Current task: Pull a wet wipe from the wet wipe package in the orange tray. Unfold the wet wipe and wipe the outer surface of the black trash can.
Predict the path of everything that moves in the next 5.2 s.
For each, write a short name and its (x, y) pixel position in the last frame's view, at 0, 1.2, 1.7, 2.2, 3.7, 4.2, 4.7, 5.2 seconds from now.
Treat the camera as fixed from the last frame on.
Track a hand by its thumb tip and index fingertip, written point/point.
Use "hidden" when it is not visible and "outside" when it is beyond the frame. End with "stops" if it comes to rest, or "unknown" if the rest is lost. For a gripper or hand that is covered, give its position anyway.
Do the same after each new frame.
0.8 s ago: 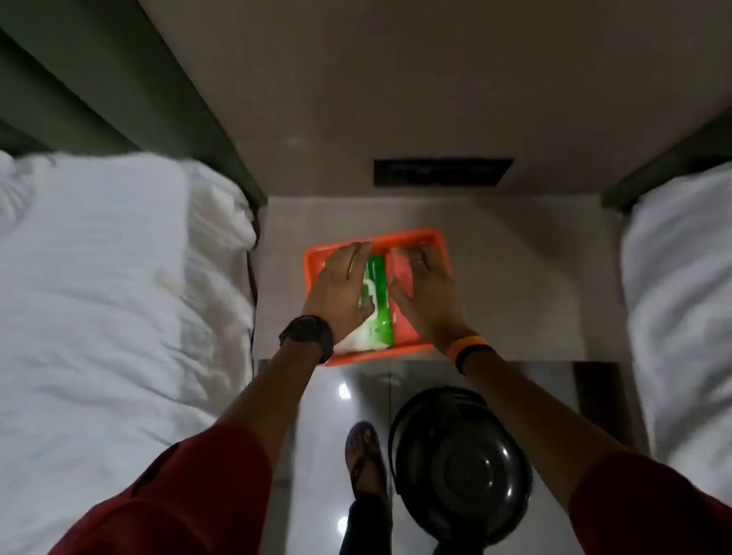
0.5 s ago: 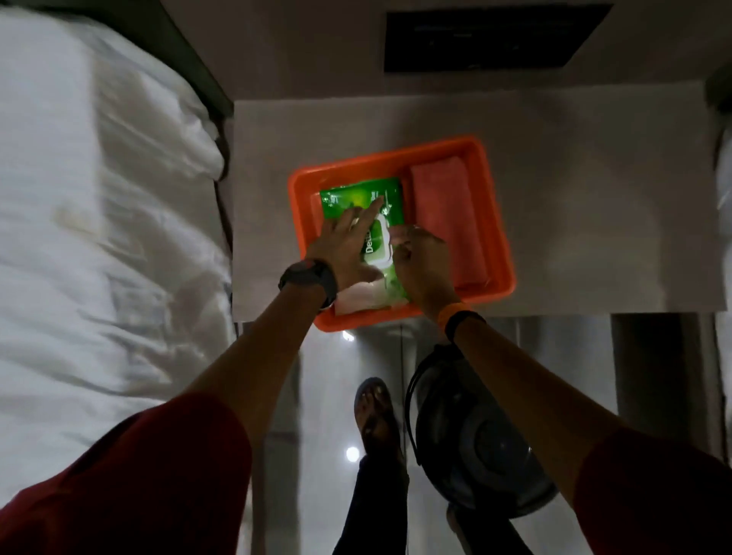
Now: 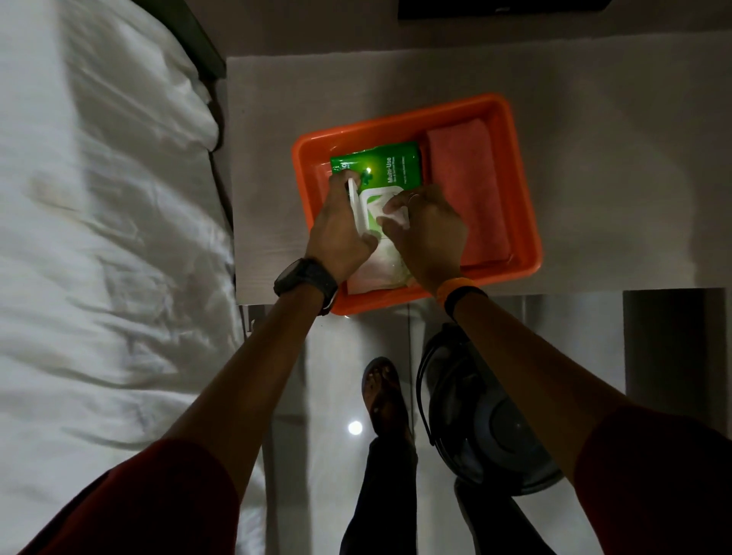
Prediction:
green wet wipe package: (379, 215) (363, 208) stops
white wet wipe: (396, 214) (573, 390) (619, 436) (642, 405) (534, 383) (491, 392) (485, 375) (544, 375)
black pedal trash can: (494, 412) (494, 412) (494, 412) (494, 412) (473, 409) (461, 409) (463, 412) (476, 412)
left hand: (378, 236)/(357, 179) (584, 363)/(578, 369) (660, 398)/(633, 408) (656, 368)/(629, 379) (497, 476)/(497, 445) (476, 489)/(477, 456) (471, 492)/(471, 461) (502, 468)/(490, 440)
right hand: (383, 219)/(391, 209) (636, 365)/(621, 369) (656, 417)/(654, 420) (654, 413)/(645, 399) (509, 396)/(514, 368) (491, 392)/(474, 369) (498, 378)/(491, 354) (536, 387)/(548, 362)

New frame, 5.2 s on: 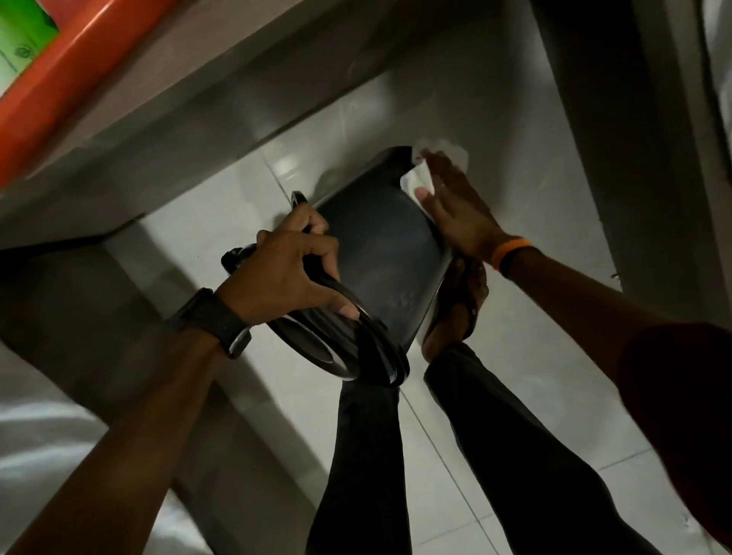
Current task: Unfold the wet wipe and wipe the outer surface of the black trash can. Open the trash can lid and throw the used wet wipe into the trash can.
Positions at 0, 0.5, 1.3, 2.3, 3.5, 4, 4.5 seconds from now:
white wet wipe: (430, 174) (434, 176) (419, 182) (388, 220) (442, 229) (450, 239) hidden
black pedal trash can: (360, 263) (360, 260) (350, 244) (348, 236) (343, 267) (350, 270) (389, 233)
left hand: (359, 314)/(333, 287) (348, 252)/(328, 228) (381, 197)/(356, 233) (366, 171)/(319, 213) (345, 162)/(318, 197) (399, 191)/(376, 207) (455, 344)/(488, 273)
right hand: (423, 194)/(432, 154) (424, 204)/(428, 163) (420, 191)/(420, 154) (397, 265)/(383, 220) (443, 238)/(443, 212) (455, 244)/(446, 248) (472, 301)/(469, 300)

